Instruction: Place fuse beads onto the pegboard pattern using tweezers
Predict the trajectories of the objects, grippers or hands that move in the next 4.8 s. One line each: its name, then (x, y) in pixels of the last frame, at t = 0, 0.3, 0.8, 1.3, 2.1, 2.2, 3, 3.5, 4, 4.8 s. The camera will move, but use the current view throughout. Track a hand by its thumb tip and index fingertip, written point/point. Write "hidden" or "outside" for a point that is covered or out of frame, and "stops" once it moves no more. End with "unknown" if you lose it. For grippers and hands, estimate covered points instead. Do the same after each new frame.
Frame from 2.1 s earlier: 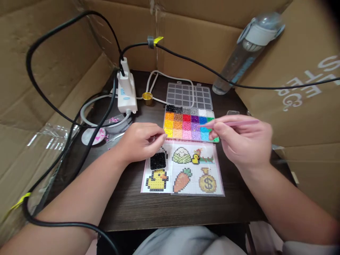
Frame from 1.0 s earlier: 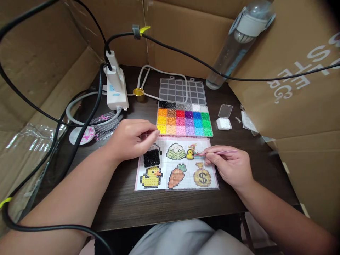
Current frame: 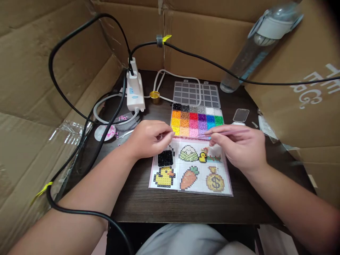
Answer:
pink tweezers: (226, 132) (195, 124) (194, 125) (194, 124) (198, 121) (215, 115) (232, 156) (231, 156) (232, 156) (194, 123)
right hand: (210, 134)/(208, 136) (184, 124)/(184, 125) (183, 127)/(183, 127) (183, 127)/(183, 127) (189, 121)/(189, 123) (202, 117)/(201, 118) (222, 156)/(219, 157) (221, 156)/(218, 159) (222, 156)/(219, 157) (184, 125)/(183, 125)

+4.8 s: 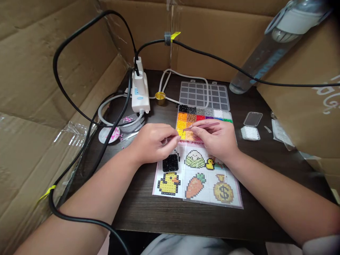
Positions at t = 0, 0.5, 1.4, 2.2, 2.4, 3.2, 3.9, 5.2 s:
pink tweezers: (202, 127) (203, 127) (204, 127) (248, 164) (243, 164) (242, 165) (243, 155) (202, 128)
right hand: (191, 128)/(191, 128) (191, 129)/(191, 129) (192, 128)/(192, 130) (237, 162)/(232, 164) (232, 162)/(229, 164) (231, 163)/(227, 163) (234, 154)/(230, 153) (190, 128)/(190, 129)

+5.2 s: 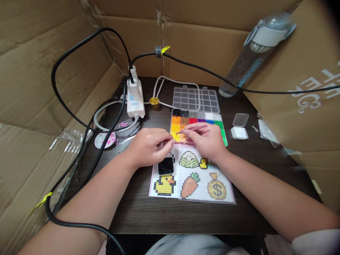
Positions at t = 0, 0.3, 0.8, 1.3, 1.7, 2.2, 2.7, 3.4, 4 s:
pink tweezers: (194, 130) (194, 130) (228, 123) (232, 160) (231, 161) (230, 161) (230, 161) (259, 136) (281, 135)
left hand: (172, 142)/(172, 146) (172, 142)/(171, 146) (172, 141)/(170, 146) (173, 141)/(172, 145) (173, 141)/(172, 146) (173, 141)/(172, 145) (173, 141)/(172, 146) (166, 131)/(166, 125) (143, 128)/(128, 139)
right hand: (183, 131)/(183, 132) (183, 131)/(183, 132) (211, 125)/(209, 127) (224, 159)/(220, 160) (222, 159)/(219, 160) (221, 160)/(218, 160) (222, 160)/(219, 159) (263, 134)/(254, 133) (298, 133)/(287, 134)

